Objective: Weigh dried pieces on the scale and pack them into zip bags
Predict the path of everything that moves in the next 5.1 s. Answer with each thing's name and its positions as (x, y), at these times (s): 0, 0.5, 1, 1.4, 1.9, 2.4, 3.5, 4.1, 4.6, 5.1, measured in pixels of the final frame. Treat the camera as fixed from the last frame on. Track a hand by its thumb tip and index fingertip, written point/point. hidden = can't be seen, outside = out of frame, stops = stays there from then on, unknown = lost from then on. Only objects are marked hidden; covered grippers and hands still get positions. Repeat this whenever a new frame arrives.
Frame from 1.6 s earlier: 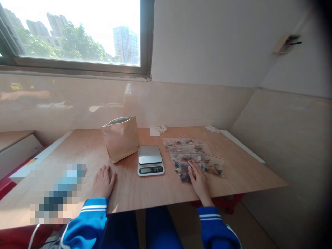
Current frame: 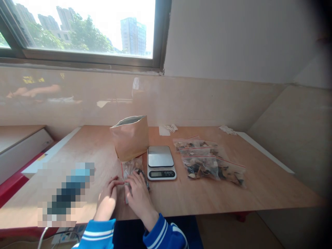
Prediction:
clear zip bag with red seal: (134, 176) (133, 177) (133, 178) (137, 172) (139, 173) (137, 169) (138, 166) (135, 167) (134, 169) (130, 167)
right hand: (126, 187)/(123, 182) (127, 182)/(125, 179) (137, 176)/(135, 172) (137, 177)/(141, 179) (150, 167)/(156, 171) (153, 155)/(154, 167) (137, 171)/(131, 157) (132, 173)/(130, 168) (130, 176)/(132, 164) (131, 168)/(130, 164)

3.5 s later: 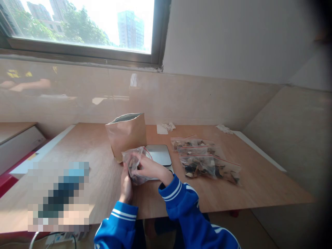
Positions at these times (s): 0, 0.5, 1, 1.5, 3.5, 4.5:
clear zip bag with red seal: (135, 165) (132, 166) (130, 168) (127, 166) (131, 169) (133, 170)
handful of dried brown pieces: hidden hidden (130, 170) (129, 165) (142, 141) (118, 121)
left hand: (125, 162)/(132, 155) (122, 164)/(128, 158) (129, 168)/(125, 160) (120, 166)/(127, 161) (125, 167)/(131, 164) (127, 167)/(133, 165)
right hand: (134, 171)/(127, 156) (129, 173)/(127, 168) (126, 176)/(129, 163) (127, 168)/(126, 164) (141, 144)/(135, 140) (119, 120)/(113, 121)

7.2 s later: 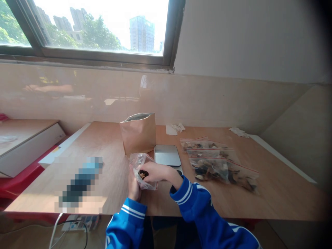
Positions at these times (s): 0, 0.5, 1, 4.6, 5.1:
handful of dried brown pieces: (143, 174) (142, 160) (144, 108) (140, 114) hidden
left hand: (134, 164)/(140, 161) (134, 163)/(139, 158) (131, 163)/(133, 157) (126, 166)/(136, 160) (130, 165)/(140, 160)
right hand: (143, 185)/(139, 179) (139, 169)/(137, 160) (141, 114)/(140, 105) (142, 113)/(135, 114) (141, 120)/(137, 114)

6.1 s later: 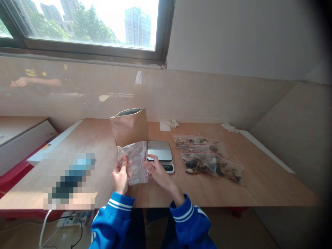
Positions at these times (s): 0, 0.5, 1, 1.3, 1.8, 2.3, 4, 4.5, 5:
clear zip bag with red seal: (133, 163) (122, 159) (128, 166) (129, 169) (120, 170) stops
clear zip bag with red seal: (199, 163) (199, 163) (199, 163) (195, 159) (162, 167) (132, 156) (147, 165) (133, 153) (135, 156)
left hand: (127, 158)/(126, 155) (115, 152)/(114, 151) (125, 157)/(114, 148) (139, 173)/(136, 160) (136, 167)/(136, 167) (137, 162)/(140, 165) (128, 160)/(132, 171) (130, 149)/(136, 147) (127, 152)/(136, 148)
right hand: (145, 162)/(147, 157) (158, 169)/(161, 162) (194, 152)/(192, 152) (198, 156)/(198, 158) (165, 154)/(166, 159) (137, 166)/(137, 162) (167, 153)/(169, 165) (150, 146)/(153, 148) (132, 158)/(132, 147)

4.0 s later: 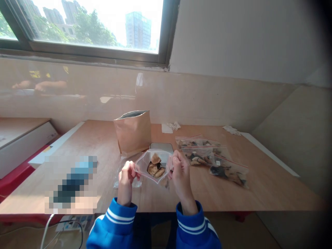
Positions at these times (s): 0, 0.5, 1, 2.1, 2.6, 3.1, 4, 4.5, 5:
clear zip bag with red seal: (154, 168) (137, 156) (140, 160) (140, 161) (138, 159) stops
handful of dried brown pieces: hidden hidden hidden (135, 156) (134, 158) (145, 142) (136, 115) (132, 119) (132, 118)
left hand: (132, 162)/(136, 173) (134, 152)/(139, 149) (130, 154)/(139, 150) (132, 155)/(137, 152) unknown
right hand: (172, 156)/(175, 168) (155, 149)/(157, 150) (135, 160)/(136, 149) (135, 159)/(131, 153) (137, 160)/(128, 159) (140, 145)/(140, 140) (134, 117)/(131, 115) (130, 120)/(130, 119) (128, 119)/(131, 122)

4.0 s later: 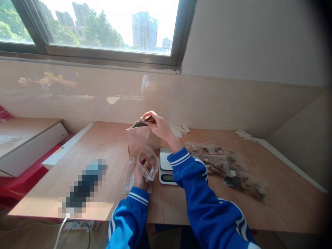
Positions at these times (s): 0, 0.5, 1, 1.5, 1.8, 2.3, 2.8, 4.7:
handful of dried brown pieces: (147, 165) (146, 165) (146, 165) (147, 168) (149, 169) (148, 172) (146, 170) (143, 122)
right hand: (146, 122)/(143, 120) (141, 125)/(142, 123) (141, 123)/(143, 126) (149, 153)/(141, 159) (148, 178)/(147, 172) (147, 179)/(146, 174) (146, 175)/(139, 175) (140, 119)/(142, 120)

